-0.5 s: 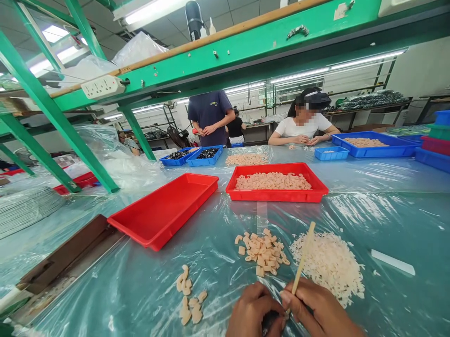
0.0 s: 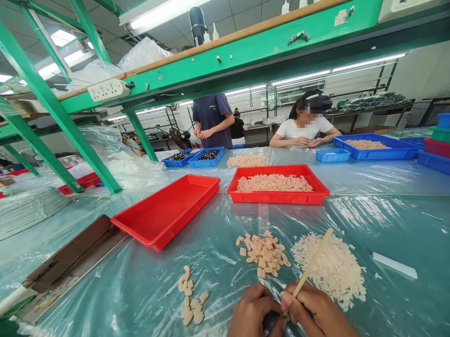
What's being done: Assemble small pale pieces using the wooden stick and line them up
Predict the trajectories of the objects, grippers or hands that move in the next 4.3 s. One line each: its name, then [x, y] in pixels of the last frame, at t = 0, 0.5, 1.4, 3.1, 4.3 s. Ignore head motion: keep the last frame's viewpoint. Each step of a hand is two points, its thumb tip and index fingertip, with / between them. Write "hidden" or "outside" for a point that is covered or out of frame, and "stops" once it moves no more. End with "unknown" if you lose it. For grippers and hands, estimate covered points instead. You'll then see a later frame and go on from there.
wooden stick: [309, 271] [317, 267] [338, 258] [316, 318] [307, 271]
left hand: [281, 320]/[286, 316] [281, 321]/[285, 321] [256, 251]/[255, 241] [277, 301]/[273, 297] [277, 318]/[282, 317]

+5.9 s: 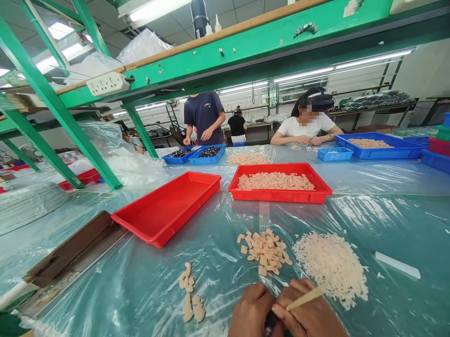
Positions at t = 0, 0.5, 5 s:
wooden stick: [304, 300] [348, 255] [317, 316]
left hand: [277, 319]/[281, 320] [280, 291]/[280, 290] [289, 307]/[283, 302]
right hand: [275, 304]/[287, 326] [300, 274]/[298, 299] [298, 305]/[289, 311]

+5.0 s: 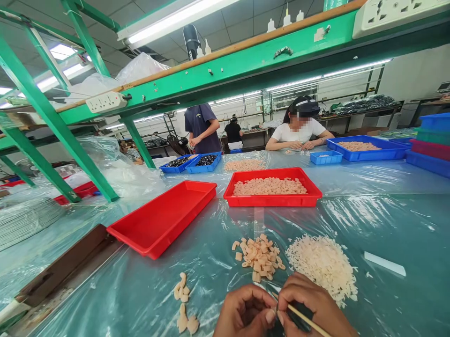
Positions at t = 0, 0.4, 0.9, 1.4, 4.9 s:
wooden stick: [309, 321] [314, 322] [331, 320] [339, 297] hidden
left hand: [279, 312]/[275, 308] [280, 311]/[277, 310] [265, 295]/[260, 296] [278, 335]/[289, 320] [206, 298]/[213, 283]
right hand: [292, 311]/[282, 318] [293, 312]/[285, 319] [298, 307]/[291, 313] [325, 255]/[320, 254] unknown

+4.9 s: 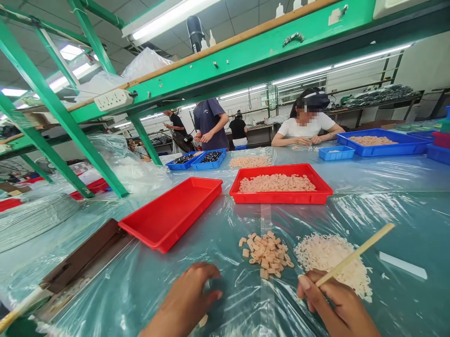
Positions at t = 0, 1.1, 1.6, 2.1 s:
wooden stick: hidden [333, 316] [346, 315] [359, 314]
left hand: [213, 292]/[221, 277] [242, 288]/[239, 294] unknown

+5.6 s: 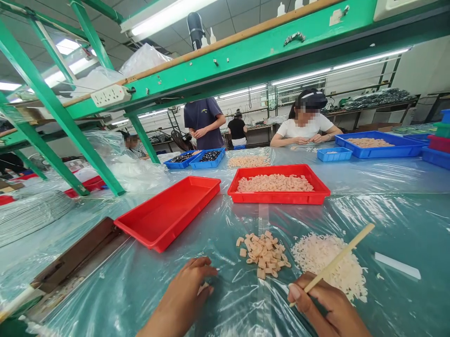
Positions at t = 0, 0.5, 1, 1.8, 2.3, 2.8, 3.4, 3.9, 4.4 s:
wooden stick: hidden hidden [308, 321] [316, 326] [356, 298] [306, 269] [308, 272] [309, 274] hidden
small pale piece: hidden [213, 280] [272, 313] [277, 316] hidden hidden hidden hidden hidden
left hand: [204, 285]/[220, 275] [209, 285]/[224, 284] [286, 328]/[271, 313] [283, 327]/[271, 313] [293, 332]/[295, 323] [287, 334]/[291, 327] [284, 333]/[289, 329] [284, 331]/[288, 329] [284, 329]/[289, 332]

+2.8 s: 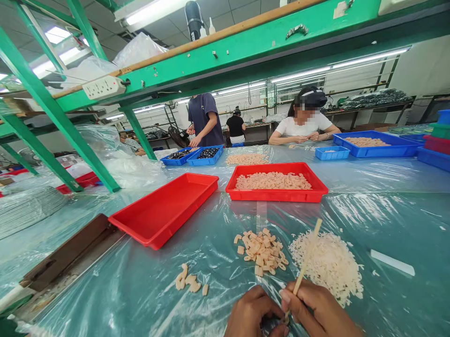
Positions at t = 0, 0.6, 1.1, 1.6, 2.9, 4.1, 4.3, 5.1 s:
wooden stick: [304, 267] [305, 270] [307, 272] hidden [330, 260] [311, 320] [323, 321] [335, 266]
small pale piece: [205, 289] [205, 289] [205, 289] [205, 289] [205, 289] [273, 306] [278, 310] hidden
left hand: [283, 330]/[287, 323] [280, 330]/[285, 326] [280, 328]/[284, 326] [280, 326]/[285, 329] [216, 263]/[224, 254] [282, 313]/[281, 302] [276, 307]/[276, 304] [283, 333]/[286, 316]

